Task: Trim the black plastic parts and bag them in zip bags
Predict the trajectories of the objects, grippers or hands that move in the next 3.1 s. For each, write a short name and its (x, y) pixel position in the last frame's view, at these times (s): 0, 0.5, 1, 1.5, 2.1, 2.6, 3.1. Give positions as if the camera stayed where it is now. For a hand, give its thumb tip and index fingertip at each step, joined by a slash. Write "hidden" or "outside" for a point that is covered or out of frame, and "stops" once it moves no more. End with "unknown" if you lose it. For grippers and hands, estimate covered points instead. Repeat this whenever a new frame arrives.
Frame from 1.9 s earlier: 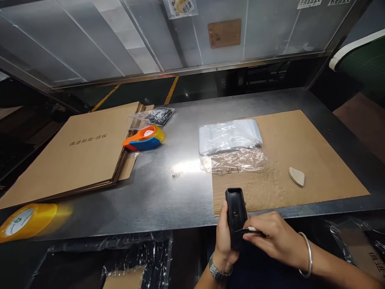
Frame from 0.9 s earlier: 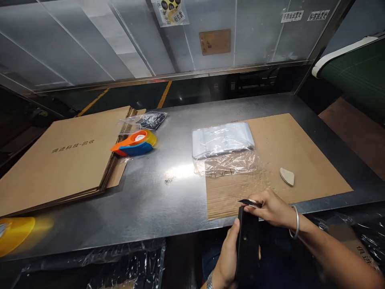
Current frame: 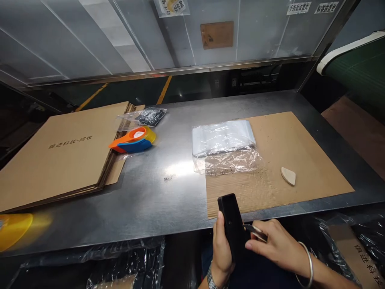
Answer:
black plastic housing: (246, 238) (243, 233) (238, 231) (242, 232) (241, 226) (243, 230) (244, 237)
cream utility knife: (256, 233) (255, 196) (264, 214) (262, 242) (253, 240) (255, 233) (265, 202)
right hand: (246, 242)/(260, 246) (247, 200)/(256, 208) (253, 217)/(257, 227) (256, 249)/(248, 249) (256, 242)/(260, 247) (255, 237)/(262, 241) (256, 205)/(254, 208)

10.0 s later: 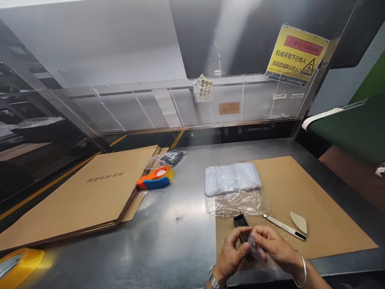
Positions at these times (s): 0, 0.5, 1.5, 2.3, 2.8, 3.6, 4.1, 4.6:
black plastic housing: (243, 230) (243, 230) (243, 230) (243, 230) (243, 230) (247, 236) (249, 276) (248, 282)
clear zip bag: (256, 247) (250, 233) (241, 237) (242, 236) (237, 234) (218, 236) (230, 235) (234, 238)
left hand: (248, 244)/(249, 229) (237, 232)/(244, 239) (225, 232)/(222, 235) (232, 237)/(228, 235) (238, 244)/(233, 238) (207, 245)/(208, 239) (221, 241)/(221, 232) (227, 242)/(223, 264)
right hand: (251, 233)/(256, 248) (268, 226)/(253, 224) (256, 231)/(250, 236) (250, 230)/(251, 239) (246, 239)/(243, 245) (254, 242)/(255, 245) (257, 273)/(260, 283) (256, 279)/(260, 288)

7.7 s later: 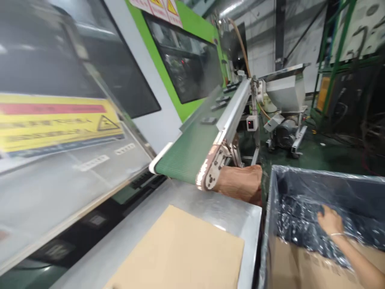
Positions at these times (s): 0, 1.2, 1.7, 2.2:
black plastic housing: (209, 121) (205, 124) (158, 202) hidden
right hand: (316, 206)/(316, 204) (204, 126)/(207, 123) (161, 213)/(155, 199) outside

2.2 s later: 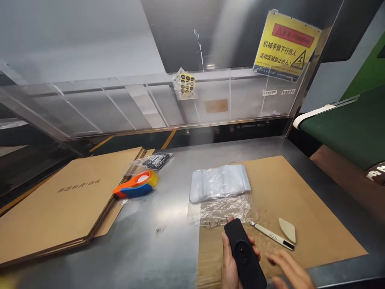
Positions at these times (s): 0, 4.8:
beige wedge-shaped pad: (288, 230) outside
black plastic housing: (244, 253) outside
left hand: (228, 231)/(247, 228) (235, 286)/(253, 285)
right hand: (273, 273)/(265, 251) outside

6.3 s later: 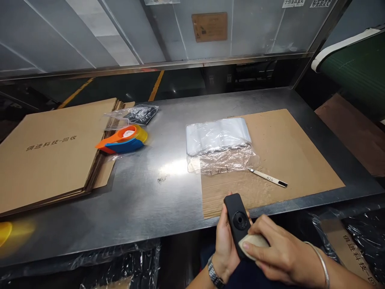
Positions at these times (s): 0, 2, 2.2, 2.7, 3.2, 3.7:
beige wedge-shaped pad: (253, 244) (234, 218) (253, 220) (256, 247) (259, 246) (256, 245)
black plastic housing: (239, 224) (235, 222) (241, 245) (253, 276) stops
left hand: (228, 203)/(234, 195) (223, 209)/(230, 198) (231, 213)/(255, 231) (250, 231)/(272, 285) (251, 225)/(280, 278) (252, 223)/(282, 278)
right hand: (258, 258)/(240, 249) (238, 225)/(226, 207) (255, 225)/(237, 210) (266, 263)/(247, 257) (273, 262)/(252, 259) (275, 263)/(252, 256)

